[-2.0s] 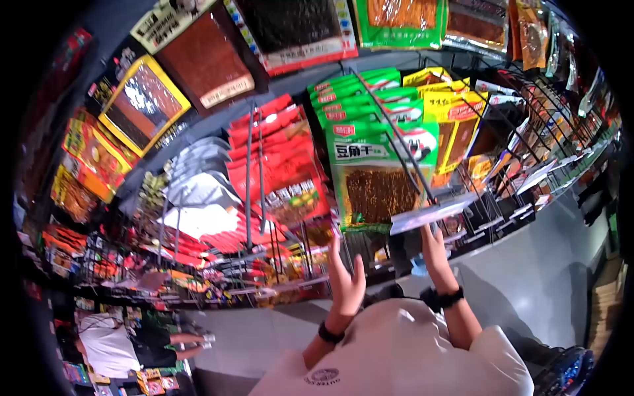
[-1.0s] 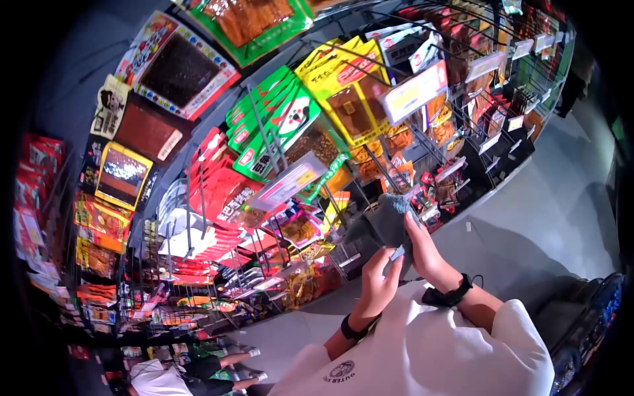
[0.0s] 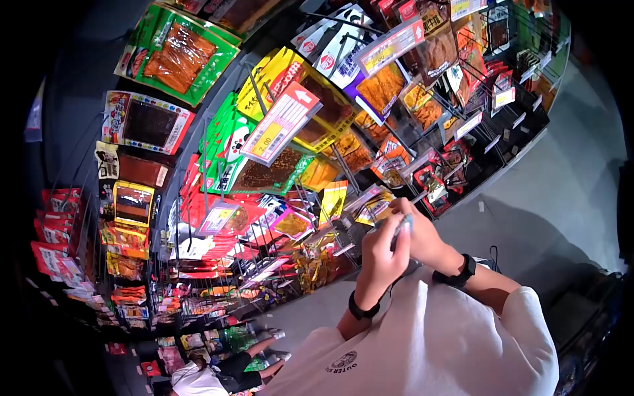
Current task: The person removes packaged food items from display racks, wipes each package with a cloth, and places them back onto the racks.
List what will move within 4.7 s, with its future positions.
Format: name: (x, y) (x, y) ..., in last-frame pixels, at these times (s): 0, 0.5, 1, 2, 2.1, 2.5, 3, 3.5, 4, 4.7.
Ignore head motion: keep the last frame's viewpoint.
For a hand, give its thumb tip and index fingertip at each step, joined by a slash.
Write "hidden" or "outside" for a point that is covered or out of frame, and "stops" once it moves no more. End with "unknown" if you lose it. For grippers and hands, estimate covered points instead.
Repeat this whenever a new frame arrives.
blue cleaning cloth: (402, 234) (382, 236) (451, 229) (490, 239) (491, 240) (486, 222) (492, 226) (479, 227) (453, 239) (469, 226)
purple and white snack packet: (369, 77) (369, 77) (369, 77) (373, 69) (373, 69) (387, 103) (428, 146) (453, 193) (423, 195) (459, 195)
left hand: (405, 226)/(405, 218) (422, 239)/(421, 233) (474, 268)/(476, 246) (391, 91)/(389, 93) (388, 91)/(386, 90) (380, 124)/(370, 111) (417, 176)/(409, 156) (447, 233)/(441, 222) (422, 235)/(419, 215) (443, 244)/(443, 220)
right hand: (388, 230)/(394, 208) (394, 257)/(389, 254) (433, 224)/(427, 208) (483, 210)/(480, 214) (489, 204)/(486, 215) (484, 198)/(468, 190) (487, 185)/(471, 173) (466, 185)/(459, 170) (439, 220)/(440, 179) (454, 192)/(446, 191)

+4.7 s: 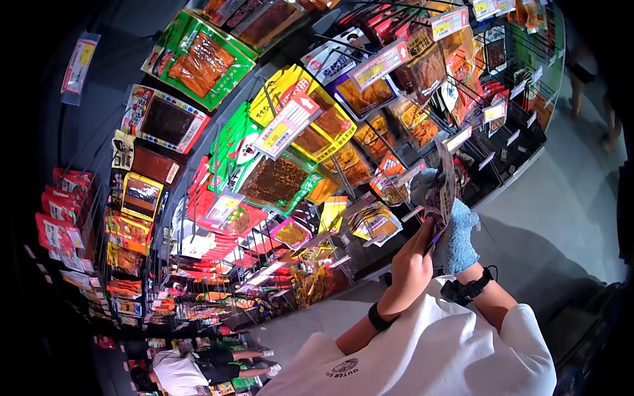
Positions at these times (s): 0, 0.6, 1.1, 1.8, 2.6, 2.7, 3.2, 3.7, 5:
blue cleaning cloth: (456, 228) (451, 232) (429, 234) (442, 248) (412, 254) (410, 253) (417, 243) (406, 218) (382, 225)
purple and white snack packet: (443, 195) (429, 205) (397, 200) (381, 219) (361, 206) (360, 203) (366, 213) (342, 222) (362, 218)
left hand: (429, 242)/(429, 218) (424, 243)/(423, 217) (412, 244)/(406, 227) (379, 257)/(374, 237) (357, 226)/(363, 224) (357, 225)/(361, 224) (355, 241)/(351, 230) (368, 248)/(358, 234) (393, 244)/(371, 224)
right hand: (441, 196)/(433, 196) (433, 194)/(430, 187) (408, 240)/(409, 212) (414, 222)/(399, 212) (405, 234)/(399, 219) (397, 238)/(391, 222) (394, 222)/(391, 216) (403, 222)/(393, 213) (385, 245)/(368, 228)

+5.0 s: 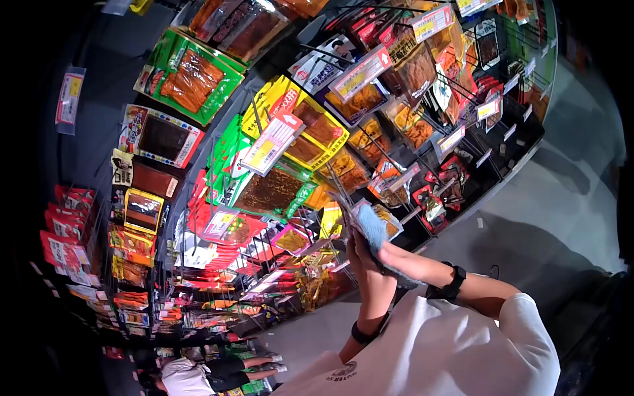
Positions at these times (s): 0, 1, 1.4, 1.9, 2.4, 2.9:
blue cleaning cloth: (374, 233) (426, 243) (429, 188) (402, 210) (413, 227) (409, 204)
purple and white snack packet: (353, 228) (384, 221) (374, 223) (372, 221) (396, 200) (384, 135)
left hand: (387, 251)/(364, 232) (368, 251)/(365, 242) (386, 245)/(382, 230) (395, 246)/(393, 237) (408, 248)/(392, 221) (399, 260)/(400, 248)
right hand: (377, 253)/(361, 236) (413, 199)/(400, 198) (414, 211)/(412, 195) (383, 242)/(379, 216) (391, 234)/(388, 225) (403, 145)/(397, 137)

